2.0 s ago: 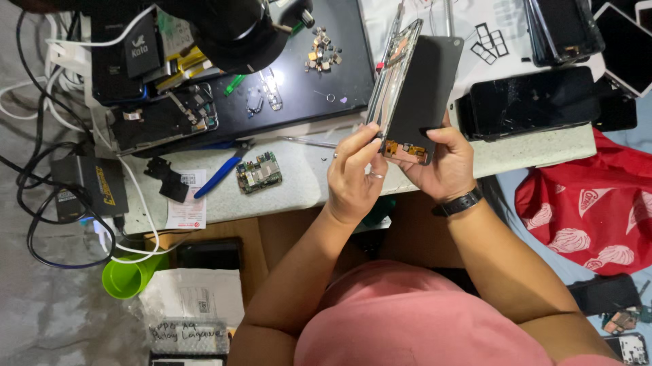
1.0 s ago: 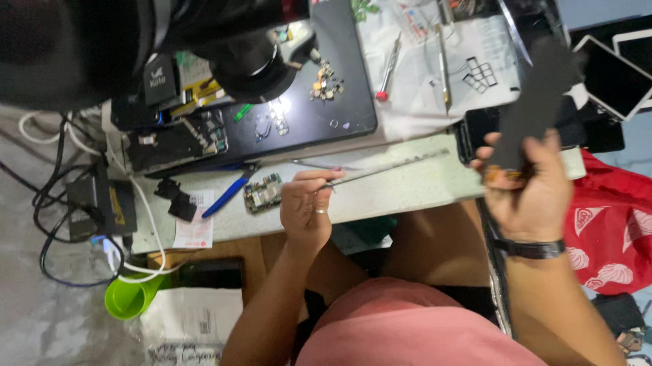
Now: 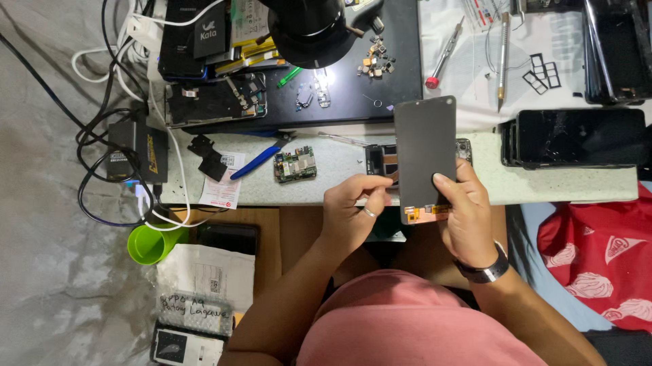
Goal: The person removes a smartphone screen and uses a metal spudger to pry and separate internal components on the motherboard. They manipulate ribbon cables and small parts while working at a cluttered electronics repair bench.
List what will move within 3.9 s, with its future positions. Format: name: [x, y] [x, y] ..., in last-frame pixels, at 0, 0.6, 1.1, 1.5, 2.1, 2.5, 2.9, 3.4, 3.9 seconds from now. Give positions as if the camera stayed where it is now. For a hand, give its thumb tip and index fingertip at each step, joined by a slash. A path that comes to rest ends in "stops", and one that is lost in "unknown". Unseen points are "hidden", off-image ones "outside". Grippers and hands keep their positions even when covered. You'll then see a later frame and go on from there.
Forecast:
black phone screen panel with orange flex: [427, 159] [439, 145] [437, 143] [436, 144] [454, 150] [487, 143] [478, 148] [412, 162] [397, 162]
left hand: [379, 192]/[385, 186] [423, 177]/[413, 180] [426, 185]/[416, 182] [429, 186]/[421, 184] [425, 185]/[424, 158] [442, 209]/[452, 190] [437, 205]/[441, 181] [398, 198]/[401, 183] [375, 186]/[379, 180]
right hand: [440, 178]/[434, 159] [428, 181]/[430, 169] [435, 178]/[432, 182] [436, 180]/[435, 182] [455, 172]/[469, 152] [479, 162]/[497, 149] [475, 171]/[510, 144] [424, 182]/[447, 144] [467, 168]/[461, 162]

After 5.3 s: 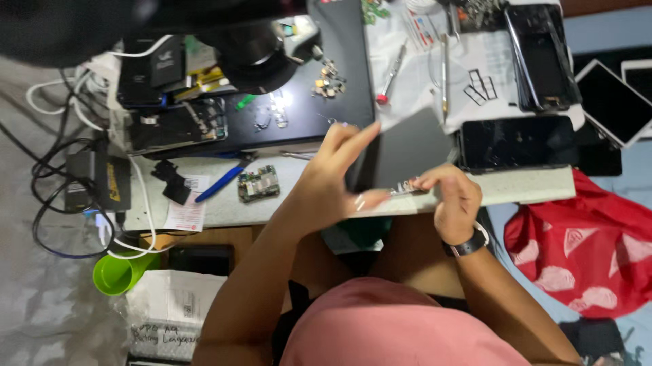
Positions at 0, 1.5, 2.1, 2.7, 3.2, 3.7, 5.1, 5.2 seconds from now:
black phone screen panel with orange flex: [399, 155] [343, 146] [372, 68] [397, 71] [402, 71] [394, 80] stops
opened phone body with orange ribbon cables: [399, 187] [399, 187] [399, 187] [399, 187] [399, 187] [399, 187] [371, 173] [372, 174]
silver screwdriver with red cap: [392, 73] [396, 67] [418, 82] [477, 117] [475, 120] [382, 153] [324, 149] [327, 152]
left hand: [385, 200]/[376, 125] [354, 203]/[338, 154] [384, 107]/[375, 83] [405, 111]/[399, 87] [429, 117]/[412, 89] [378, 179]/[380, 175] [317, 168]/[318, 156] [319, 168]/[318, 161]
right hand: [449, 177]/[428, 185] [386, 107]/[382, 94] [412, 112]/[415, 100] [467, 153]/[478, 145] [465, 156]/[475, 153] [385, 199]/[382, 189] [392, 198]/[410, 150] [393, 197]/[414, 150]

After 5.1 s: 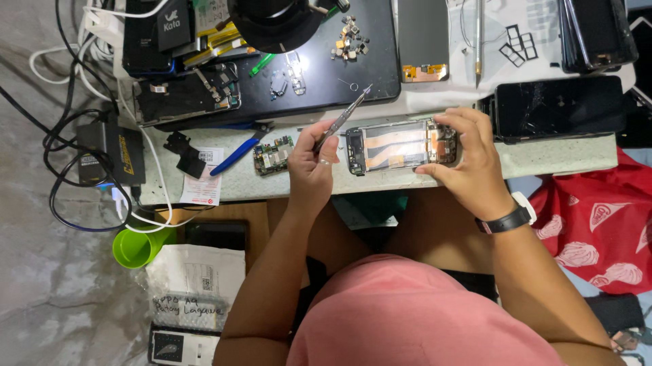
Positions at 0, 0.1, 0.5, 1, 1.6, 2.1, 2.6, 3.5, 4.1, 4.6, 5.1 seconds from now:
opened phone body with orange ribbon cables: [400, 145] [401, 146] [416, 135] [408, 141] [413, 144] [424, 133] [429, 135] [408, 148] stops
silver screwdriver with red cap: [343, 118] [347, 120] [310, 133] [372, 186] [349, 143] [399, 217] [358, 146] [360, 118] [413, 43] [423, 39] [433, 35]
thin metal spudger: [334, 127] [334, 127] [334, 127] [334, 127] [334, 127] [334, 127] [334, 127] [369, 112] [434, 39] [415, 74] [397, 106]
left hand: [335, 139]/[336, 125] [336, 139]/[335, 131] [331, 138]/[325, 143] [356, 181]/[360, 178] [347, 149]/[341, 143] [375, 214]/[376, 206] [346, 152]/[345, 136] [340, 135]/[344, 114] [396, 66]/[384, 61] [428, 1]/[430, 2] [355, 123]/[357, 110]
right hand: [416, 172]/[440, 118] [417, 170]/[444, 118] [428, 161]/[469, 111] [422, 167]/[460, 118] [429, 173]/[479, 128] [439, 163]/[492, 130] [441, 163]/[496, 131] [422, 172]/[456, 124] [421, 169]/[447, 124] [430, 170]/[452, 119] [443, 156]/[455, 117]

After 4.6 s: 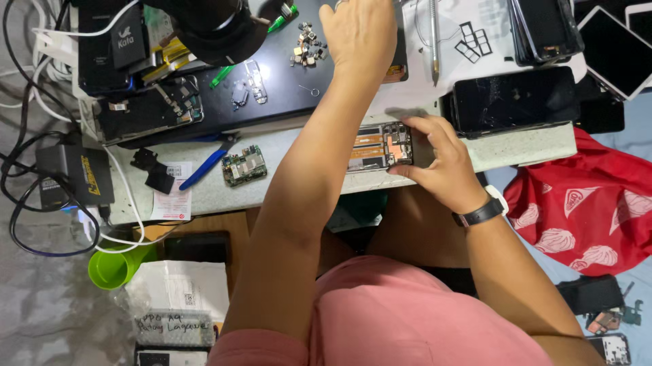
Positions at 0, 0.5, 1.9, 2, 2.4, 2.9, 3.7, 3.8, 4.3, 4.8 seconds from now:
silver screwdriver with red cap: [368, 48] [378, 44] outside outside hidden hidden [398, 7] [397, 11] [389, 33] [385, 36]
thin metal spudger: [331, 86] [319, 117] hidden hidden hidden hidden [379, 56] [378, 57] [370, 83] [306, 147]
left hand: [377, 10]/[378, 11] [314, 131]/[314, 119] [396, 16]/[395, 18] [397, 13]/[395, 10] [390, 9]/outside [386, 11]/[393, 1] [388, 40]/[400, 14] [390, 46]/[402, 20] [387, 60]/[396, 40] [340, 147]/[351, 122]
right hand: [393, 172]/[407, 122] [403, 158]/[410, 119] [417, 142]/[411, 136] [413, 144]/[410, 136] [412, 145]/[409, 138] [407, 146]/[407, 138] outside outside outside outside

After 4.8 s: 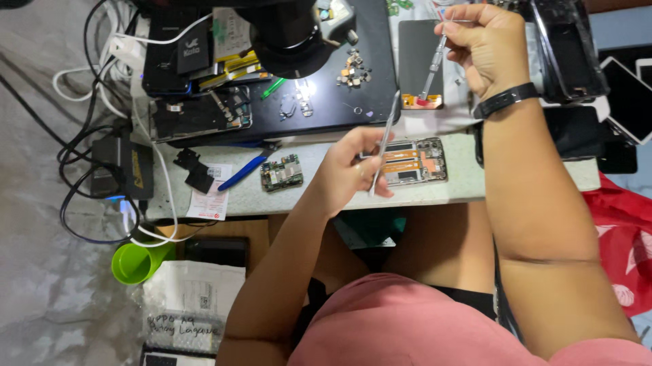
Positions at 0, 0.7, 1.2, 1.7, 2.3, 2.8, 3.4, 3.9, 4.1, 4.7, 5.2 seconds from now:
opened phone body with orange ribbon cables: [399, 163] [399, 163] [385, 168] stops
silver screwdriver with red cap: [434, 63] [413, 81] stops
thin metal spudger: [384, 144] [347, 200] [371, 183] [389, 195] [392, 193] [401, 187] [403, 192] [409, 203] [409, 189] [409, 180] [387, 195]
left hand: [378, 160]/[390, 138] [347, 205]/[347, 188] [383, 181]/[376, 179] [396, 196]/[393, 191] [397, 195]/[392, 193] [403, 198]/[398, 196] [408, 194]/[400, 195] [417, 203]/[412, 205] [410, 203]/[406, 202] [409, 207]/[407, 207] [400, 190]/[390, 190]
right hand: [442, 18]/[444, 10] [438, 56]/[438, 49] [412, 192]/[424, 158] [410, 193]/[425, 148] [411, 193]/[425, 150] [413, 194]/[425, 154] [412, 196]/[421, 161] [418, 196]/[422, 165] [415, 198]/[422, 165] stops

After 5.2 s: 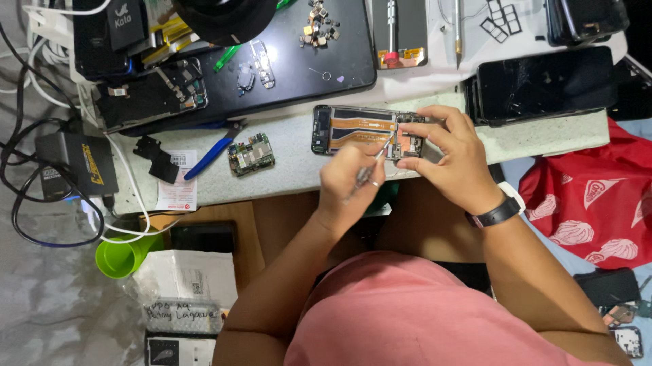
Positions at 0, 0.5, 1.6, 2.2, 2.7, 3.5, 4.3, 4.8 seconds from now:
thin metal spudger: [370, 168] [369, 192] [367, 179] [377, 173] [385, 168] [348, 135] [353, 126] [342, 138]
left hand: [384, 161]/[372, 162] [381, 180]/[376, 178] [381, 168]/[371, 172] [378, 157]/[384, 145] [385, 155]/[400, 140] [376, 143]/[381, 139] [379, 139]/[384, 134] [376, 147]/[391, 116]
right hand: [399, 165]/[405, 129] [399, 163]/[400, 129] [399, 165]/[405, 127] [403, 165]/[397, 130] [409, 163]/[426, 105] [420, 157]/[418, 113] [409, 153]/[408, 111] [406, 151]/[406, 114]

